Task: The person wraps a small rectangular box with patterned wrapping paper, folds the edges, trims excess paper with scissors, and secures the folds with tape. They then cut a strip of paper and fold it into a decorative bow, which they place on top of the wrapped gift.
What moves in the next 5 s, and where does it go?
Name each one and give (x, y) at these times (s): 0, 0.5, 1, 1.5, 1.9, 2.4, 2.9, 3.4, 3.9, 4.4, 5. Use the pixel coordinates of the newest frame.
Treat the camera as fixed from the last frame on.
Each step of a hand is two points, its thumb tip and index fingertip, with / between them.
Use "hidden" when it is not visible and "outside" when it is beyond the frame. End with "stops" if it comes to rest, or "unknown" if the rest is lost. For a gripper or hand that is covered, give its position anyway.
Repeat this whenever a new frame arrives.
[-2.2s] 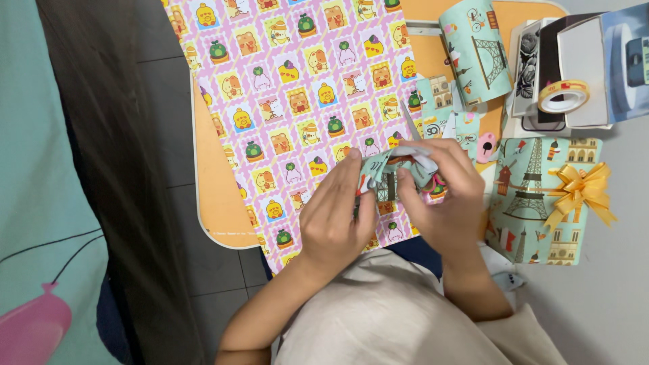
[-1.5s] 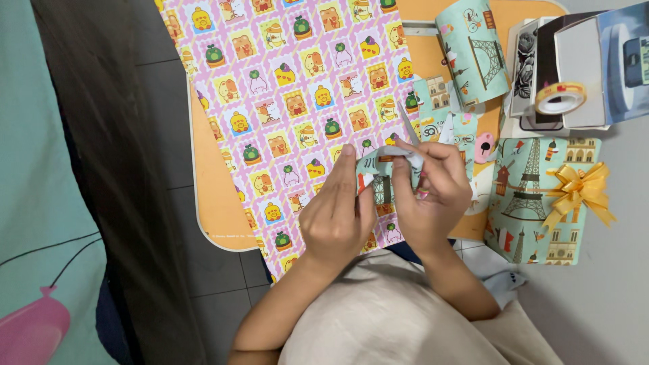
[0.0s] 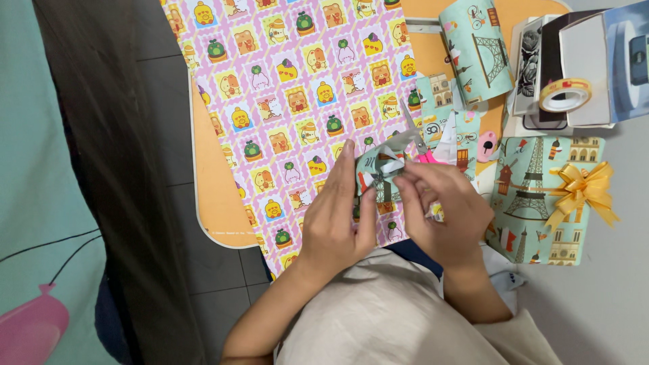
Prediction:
small box wrapped in mint windmill-print paper: (384, 174) (389, 177) (386, 177) (385, 175) (387, 176) (388, 178) (388, 178) (382, 179) (390, 188) (395, 192) (390, 180)
left hand: (368, 190)/(347, 148) (380, 162)/(394, 127) (393, 164)/(394, 140) (390, 161)/(390, 134) (388, 159)/(397, 140) (392, 165)/(398, 148) (388, 159)/(400, 145) (405, 176)/(387, 133) (383, 169)/(392, 155) (381, 179)/(396, 160) (371, 186)/(362, 152)
right hand: (401, 176)/(410, 167) (397, 174)/(409, 161) (401, 180)/(397, 169) (402, 172)/(408, 165) (403, 171)/(408, 163) (402, 171)/(430, 141) (407, 168)/(405, 161) (403, 178)/(400, 170) (398, 162)/(396, 147) (402, 171)/(400, 153) (398, 165)/(400, 152)

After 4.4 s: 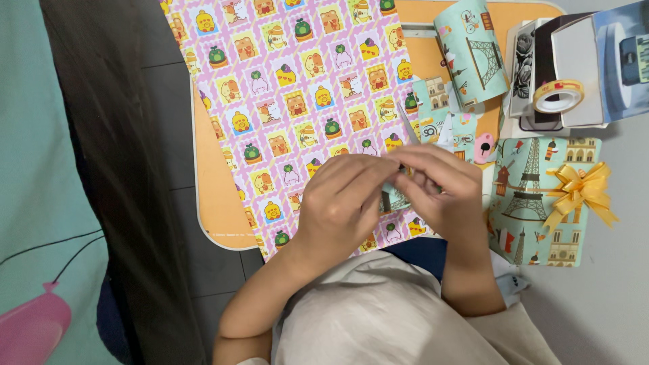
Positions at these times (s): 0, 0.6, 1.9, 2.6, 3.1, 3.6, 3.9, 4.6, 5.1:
small box wrapped in mint windmill-print paper: (392, 193) (388, 181) (384, 192) (384, 162) (390, 170) (387, 156) (389, 157) (416, 193) (395, 196)
left hand: (379, 179)/(393, 161) (369, 186)/(359, 153) (374, 186)/(379, 171) (389, 191)/(377, 132) (397, 201)/(376, 126) (401, 224)/(403, 221) (396, 232)/(393, 228) (396, 215)/(407, 180) (394, 217)/(378, 168)
right hand: (399, 171)/(398, 154) (396, 166)/(398, 154) (387, 171)/(395, 163) (399, 140)/(405, 130) (412, 125)/(410, 122) (437, 215)/(440, 207) (438, 220)/(434, 210) (430, 196)/(442, 181) (415, 177)/(403, 163)

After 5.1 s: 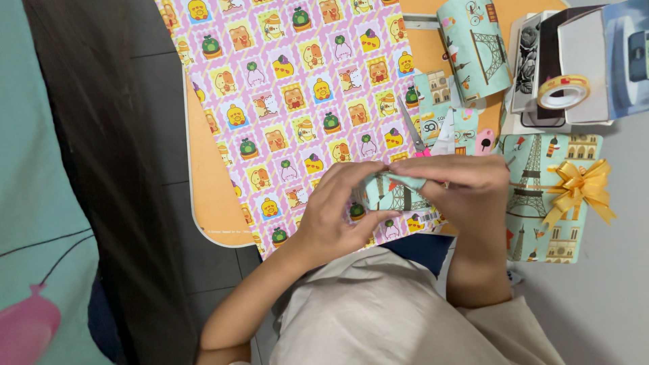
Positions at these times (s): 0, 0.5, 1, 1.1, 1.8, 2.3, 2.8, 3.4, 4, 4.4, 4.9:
small box wrapped in mint windmill-print paper: (396, 193) (393, 202) (401, 198) (403, 195) (404, 185) (404, 185) (406, 184) (407, 189) (400, 188) (399, 194) (399, 199)
left hand: (395, 214)/(379, 164) (393, 220)/(395, 181) (379, 200)/(384, 177) (376, 196)/(384, 175) (373, 202)/(368, 174) (378, 206)/(388, 179) (378, 207)/(377, 172) (381, 191)/(382, 176) (385, 191)/(384, 163) (391, 189)/(390, 162) (389, 185)/(395, 168)
right hand: (416, 172)/(405, 158) (424, 209)/(402, 193) (423, 173)/(423, 167) (425, 170)/(427, 164) (406, 206)/(426, 178) (392, 209)/(410, 179) (394, 213)/(411, 185) (396, 215)/(416, 195) (436, 188)/(437, 173) (419, 176)/(422, 160) (422, 193)/(413, 168)

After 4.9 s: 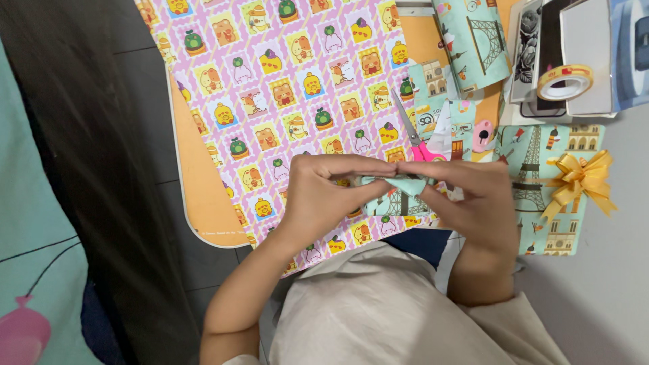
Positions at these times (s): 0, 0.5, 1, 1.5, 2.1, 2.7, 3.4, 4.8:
small box wrapped in mint windmill-print paper: (396, 195) (397, 193) (392, 187) (400, 185) (398, 184) (397, 183) (403, 183) (375, 178)
left hand: (385, 181)/(391, 163) (392, 216)/(383, 165) (393, 212)/(390, 175) (388, 214)/(399, 191) (389, 213)/(400, 187) (388, 212)/(395, 184) (386, 219)/(401, 196) (355, 246)/(308, 99)
right hand: (420, 188)/(410, 162) (430, 183)/(407, 171) (416, 206)/(400, 188) (411, 212)/(408, 202) (403, 203)/(409, 188) (408, 202)/(411, 200) (423, 201)/(423, 203) (382, 236)/(375, 246)

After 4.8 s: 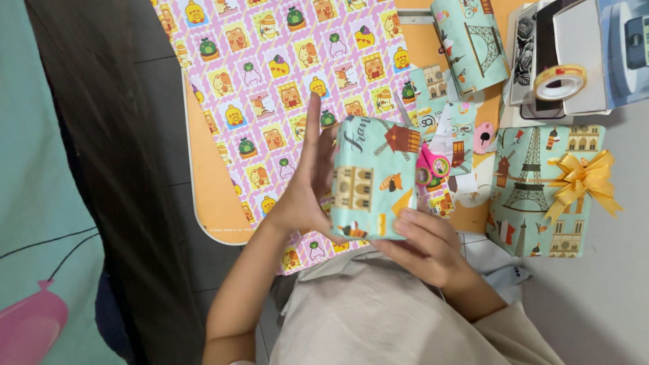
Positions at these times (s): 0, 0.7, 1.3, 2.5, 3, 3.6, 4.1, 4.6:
small box wrapped in mint windmill-print paper: (375, 178) (369, 189) (371, 187) (368, 183) (369, 184) (364, 179) (365, 174) (364, 144)
left hand: (355, 242)/(310, 103) (349, 247)/(322, 107) (361, 235)/(331, 133) (360, 229)/(334, 142) (361, 230)/(337, 150) (363, 228)/(315, 124) (367, 227)/(316, 111) (378, 204)/(317, 91)
right hand: (384, 236)/(376, 245) (359, 246)/(434, 135) (395, 271)/(436, 143) (411, 177)/(414, 162) (414, 170)/(406, 155) (417, 179)/(402, 143) (415, 179)/(389, 166) (381, 190)/(413, 135)

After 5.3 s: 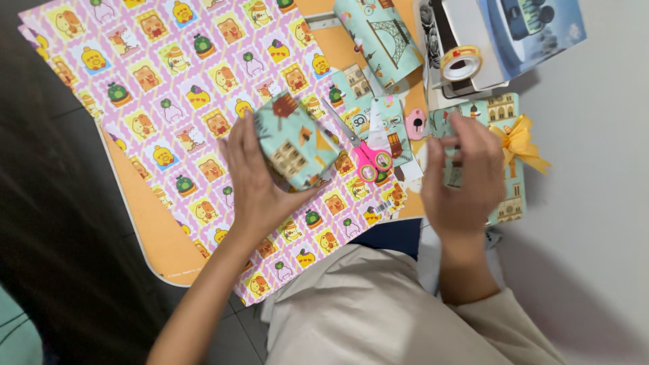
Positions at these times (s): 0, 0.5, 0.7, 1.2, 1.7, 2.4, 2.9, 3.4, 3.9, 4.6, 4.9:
small box wrapped in mint windmill-print paper: (297, 142) (281, 128) stops
pink-handled scissors: (359, 146) (379, 140) (372, 150) (585, 143) outside outside (520, 169) (505, 143) (456, 157) (444, 145) (444, 145)
roll of clear tape with yellow core: (460, 63) (460, 63) (460, 63) (460, 63) (484, 71) (439, 95) (441, 95) (444, 95) (371, 96) (428, 109) (458, 119)
left hand: (321, 188)/(246, 113) (334, 197)/(265, 110) (364, 151)/(354, 89) (475, 81)/(474, 30) (502, 75)/(502, 27) (476, 63)/(473, 74) (476, 75)/(471, 84) (480, 77)/(476, 86) (418, 75)/(411, 75) (443, 117)/(453, 88) (482, 130)/(497, 105)
right hand: (434, 138)/(453, 118) (395, 170)/(406, 158) (376, 171)/(389, 166) (546, 161)/(562, 154) (553, 34)/(582, 22) (553, 39)/(578, 28) (533, 219)/(499, 218) (508, 187)/(492, 192) (453, 199)/(453, 196) (473, 138)/(482, 125) (512, 113)/(523, 89)

